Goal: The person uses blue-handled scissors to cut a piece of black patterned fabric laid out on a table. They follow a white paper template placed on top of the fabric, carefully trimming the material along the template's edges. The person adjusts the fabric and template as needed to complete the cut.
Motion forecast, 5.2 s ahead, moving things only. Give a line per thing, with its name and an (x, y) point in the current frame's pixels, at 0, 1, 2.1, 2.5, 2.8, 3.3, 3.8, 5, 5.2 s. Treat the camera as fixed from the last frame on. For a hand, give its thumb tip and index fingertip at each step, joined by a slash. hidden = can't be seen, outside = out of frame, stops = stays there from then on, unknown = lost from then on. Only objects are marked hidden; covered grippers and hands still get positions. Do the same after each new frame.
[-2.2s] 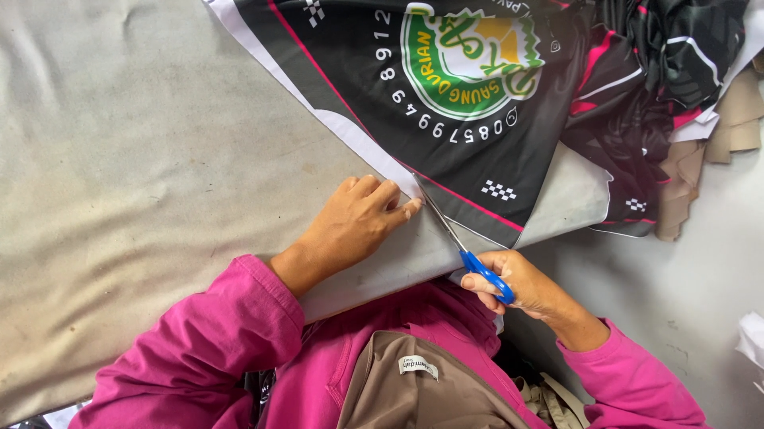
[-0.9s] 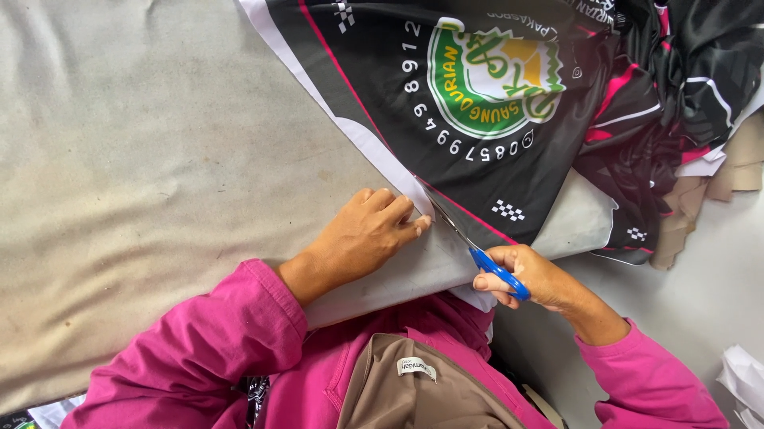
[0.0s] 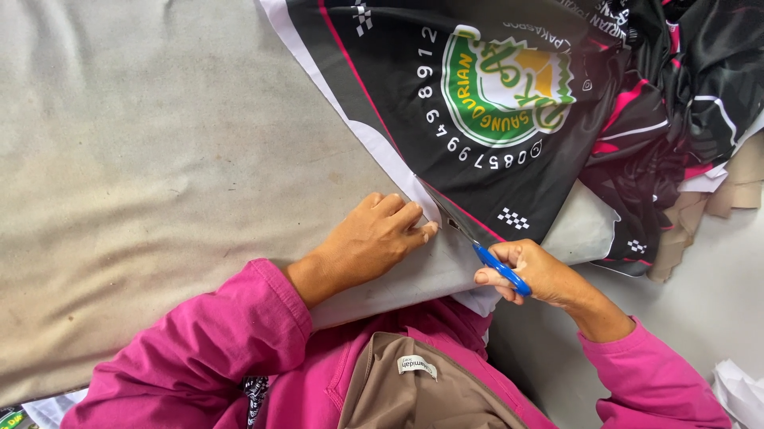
blue-handled scissors: (476, 244) (463, 228) (455, 222) (452, 215) (450, 209) (447, 199) (451, 183) (452, 155) (453, 151)
black patterned fabric with logo: (523, 95) (520, 89) (520, 83) (522, 82) (523, 85) (522, 80) (522, 83) (521, 75) (521, 76)
small white offcut strip: (400, 173) (402, 171) (408, 170) (409, 169) (410, 168) (414, 173) (419, 179) stops
right hand: (472, 281)/(493, 284) (463, 269)/(478, 270) (454, 258)/(467, 262) (452, 253)/(466, 260) (450, 244)/(462, 251) (450, 235)/(467, 240) (459, 223)/(477, 218) (468, 196)/(483, 183) (467, 190)/(486, 180)

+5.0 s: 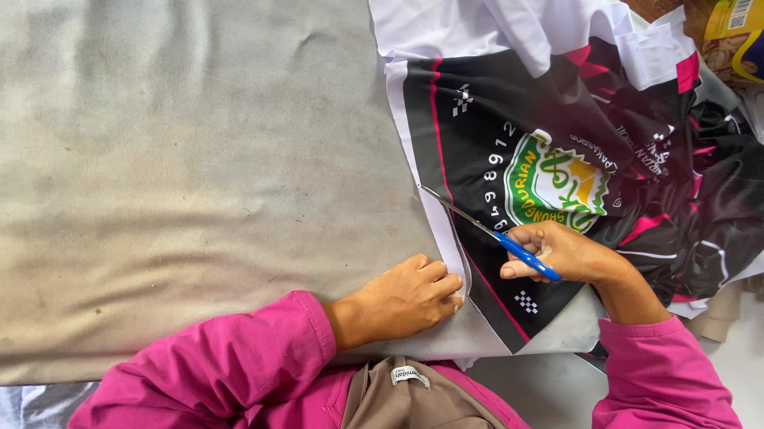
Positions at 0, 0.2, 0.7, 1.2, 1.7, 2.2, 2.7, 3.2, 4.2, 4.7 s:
blue-handled scissors: (494, 235) (495, 231) (544, 266) (577, 354) (535, 325) (532, 335) (574, 362) (479, 395) (467, 358) (474, 354)
black patterned fabric with logo: (566, 179) (565, 179) (565, 180) (565, 180) (567, 176) (560, 166) (562, 199) (565, 208) stops
small white offcut strip: (443, 236) (442, 235) (440, 229) (419, 393) (418, 360) stops
left hand: (450, 303)/(443, 303) (449, 304)/(444, 303) (446, 313)/(450, 314) outside (430, 212)/(437, 209) (430, 193)/(422, 195) (459, 246)/(460, 246) (427, 184)/(432, 135) (421, 286)/(428, 285) (417, 279)/(424, 281)
right hand: (500, 277)/(515, 269) (500, 271)/(519, 267) (528, 308)/(534, 298) (531, 373)/(545, 371) (519, 351)/(542, 353) (520, 351)/(542, 357) (554, 384)/(573, 388) (480, 427)/(465, 426) (460, 390)/(463, 396) (462, 388)/(475, 397)

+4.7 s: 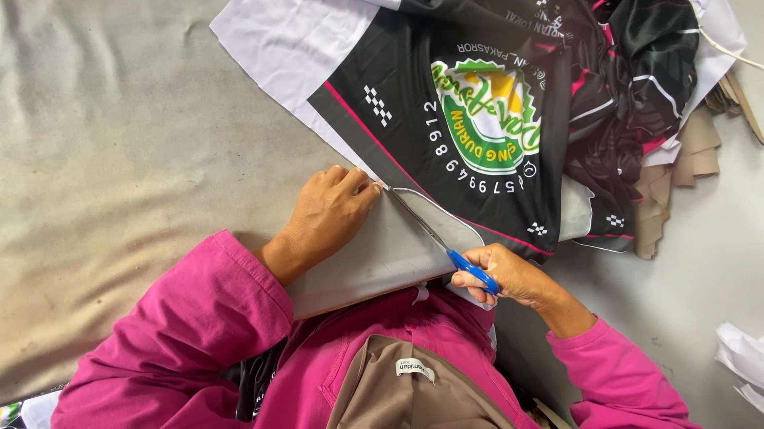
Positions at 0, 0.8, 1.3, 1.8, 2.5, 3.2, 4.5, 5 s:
blue-handled scissors: (449, 250) (451, 258) (447, 256) (441, 258) (435, 254) (433, 246) (421, 230) (420, 229)
left hand: (363, 195)/(370, 194) (384, 191)/(384, 189) (380, 188)/(376, 189) (381, 189)/(374, 189) (383, 191)/(377, 192) (382, 201)/(377, 201) (377, 206)/(373, 205) (376, 206)/(372, 206)
right hand: (448, 283)/(465, 287) (457, 284)/(465, 295) (449, 286)/(461, 295) (436, 289)/(450, 299) (433, 281)/(446, 293) (430, 276)/(446, 283) (419, 261)/(437, 268) (418, 261)/(439, 269)

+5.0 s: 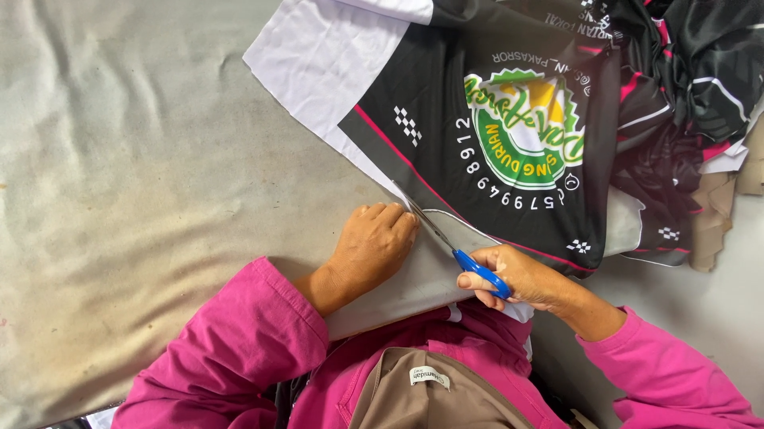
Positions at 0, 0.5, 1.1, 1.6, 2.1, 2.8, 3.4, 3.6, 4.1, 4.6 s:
blue-handled scissors: (455, 250) (452, 246) (441, 235) (434, 226) (429, 222) (418, 210) (410, 203) (409, 202) (408, 196) (437, 214)
black patterned fabric with logo: (530, 116) (526, 116) (519, 116) (519, 117) (513, 117) (508, 119) (505, 118) (504, 118) (503, 119) (511, 120)
left hand: (410, 229)/(406, 228) (408, 232)/(405, 230) (407, 233)/(405, 231) (408, 236)/(407, 231) (407, 232)/(406, 232) (406, 233)/(406, 232) (406, 231)/(407, 231) (406, 233)/(408, 233) (405, 233)/(408, 231) (418, 248)/(406, 237)
right hand: (453, 284)/(475, 292) (453, 277)/(470, 284) (442, 266)/(460, 275) (434, 254)/(449, 264) (431, 250)/(446, 259) (418, 237)/(431, 247) (407, 229)/(424, 240) (409, 230)/(427, 241) (409, 220)/(426, 234) (435, 249)/(450, 254)

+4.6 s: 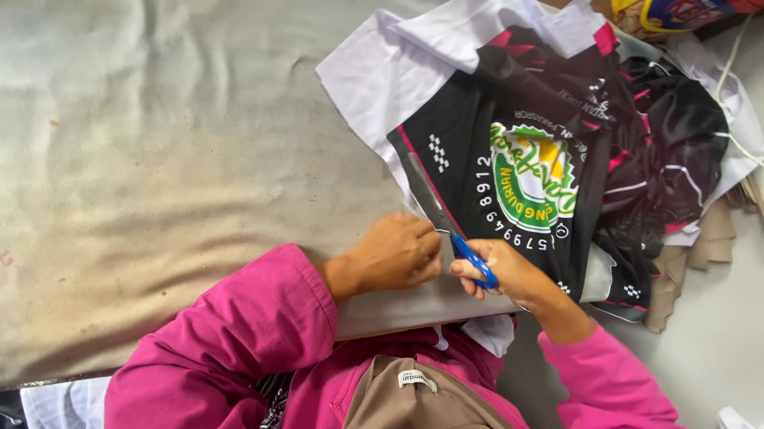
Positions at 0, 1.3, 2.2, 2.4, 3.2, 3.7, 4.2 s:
blue-handled scissors: (455, 235) (715, 398) (698, 365) (698, 313) (755, 101) (599, 163) (639, 169)
black patterned fabric with logo: (540, 164) (628, 296) (582, 219) (548, 173) (596, 144) (562, 144) (581, 124)
left hand: (438, 261)/(428, 250) (434, 418)/(427, 406) outside outside outside (455, 43)/(465, 26) unknown
right hand: (449, 266)/(460, 273) (671, 382)/(676, 380) (654, 354)/(654, 353) (657, 312)/(654, 314) outside (608, 193)/(619, 185) (643, 199)/(660, 188)

